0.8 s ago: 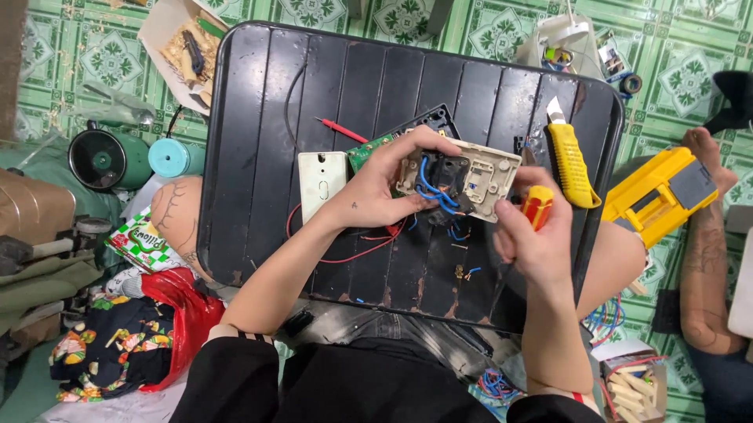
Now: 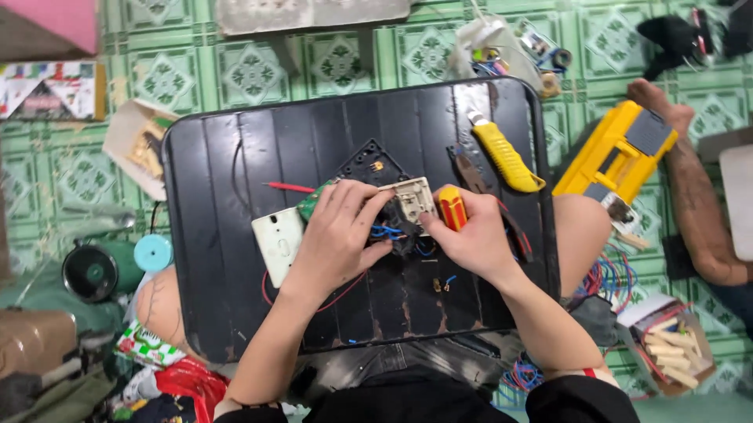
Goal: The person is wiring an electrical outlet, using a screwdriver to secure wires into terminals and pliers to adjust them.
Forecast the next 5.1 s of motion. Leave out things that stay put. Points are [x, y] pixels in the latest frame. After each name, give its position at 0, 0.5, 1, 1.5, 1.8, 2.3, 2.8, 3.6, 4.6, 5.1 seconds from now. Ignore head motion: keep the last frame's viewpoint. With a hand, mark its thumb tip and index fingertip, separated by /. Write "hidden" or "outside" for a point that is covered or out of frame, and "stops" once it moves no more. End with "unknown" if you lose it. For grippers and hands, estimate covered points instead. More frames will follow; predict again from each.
beige electrical outlet with blue wires: [398, 209] [405, 202] [398, 201] [399, 200] [404, 193] [403, 197] [406, 198] [404, 194] [411, 184] [409, 186]
red and yellow screwdriver: [453, 211] [448, 213] [441, 216] [445, 213] [460, 212] [452, 222] [447, 215] [451, 212] [452, 204] [478, 203]
left hand: [400, 235]/[390, 195] [389, 226]/[400, 194] [366, 220]/[397, 189] [376, 213]/[400, 181] [356, 210]/[377, 173] [401, 215]/[389, 154] [397, 208]/[402, 168] [401, 219]/[395, 172] [398, 208]/[402, 185] [400, 212]/[395, 175]
right hand: [427, 218]/[431, 216] [419, 216]/[426, 205] [415, 216]/[419, 215] [415, 211]/[423, 209] [431, 211]/[431, 192] [426, 218]/[425, 196] [420, 213]/[425, 197] [423, 209]/[425, 195] [427, 199]/[432, 198] [448, 202]/[440, 184]

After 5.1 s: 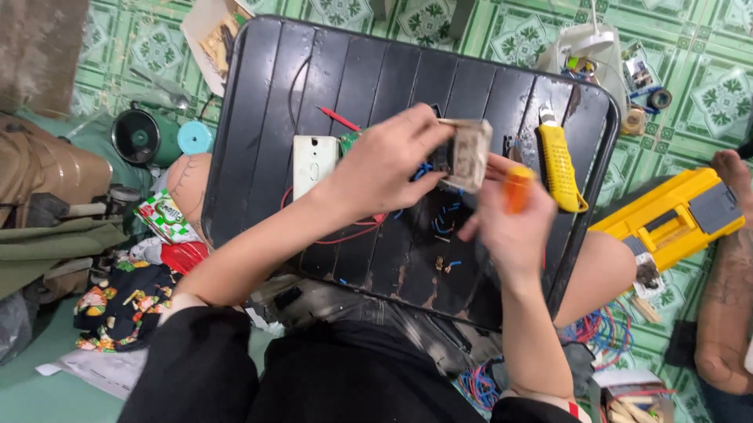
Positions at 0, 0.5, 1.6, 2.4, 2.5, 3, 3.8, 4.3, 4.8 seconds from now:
beige electrical outlet with blue wires: [456, 153] [379, 145] [424, 122] [393, 160] [393, 160] [392, 145] [396, 139] [406, 167] [409, 181]
red and yellow screwdriver: [516, 194] [526, 227] [547, 215] [635, 262] [623, 251] [583, 260] [429, 303] [481, 305] [440, 228]
left hand: [437, 176]/[448, 137] [363, 159]/[379, 114] [428, 172]/[422, 100] [377, 186]/[375, 146] [379, 180]/[371, 144] [389, 179]/[376, 129] [396, 171]/[380, 119] [409, 194]/[394, 145] [385, 204]/[401, 194]
right hand: [487, 182]/[487, 163] [570, 187]/[528, 190] [600, 192]/[574, 186] [713, 306]/[688, 309] [722, 329]/[673, 298] [676, 352]/[622, 281] [442, 296]/[414, 302] [463, 312]/[467, 295] [407, 226]/[425, 223]

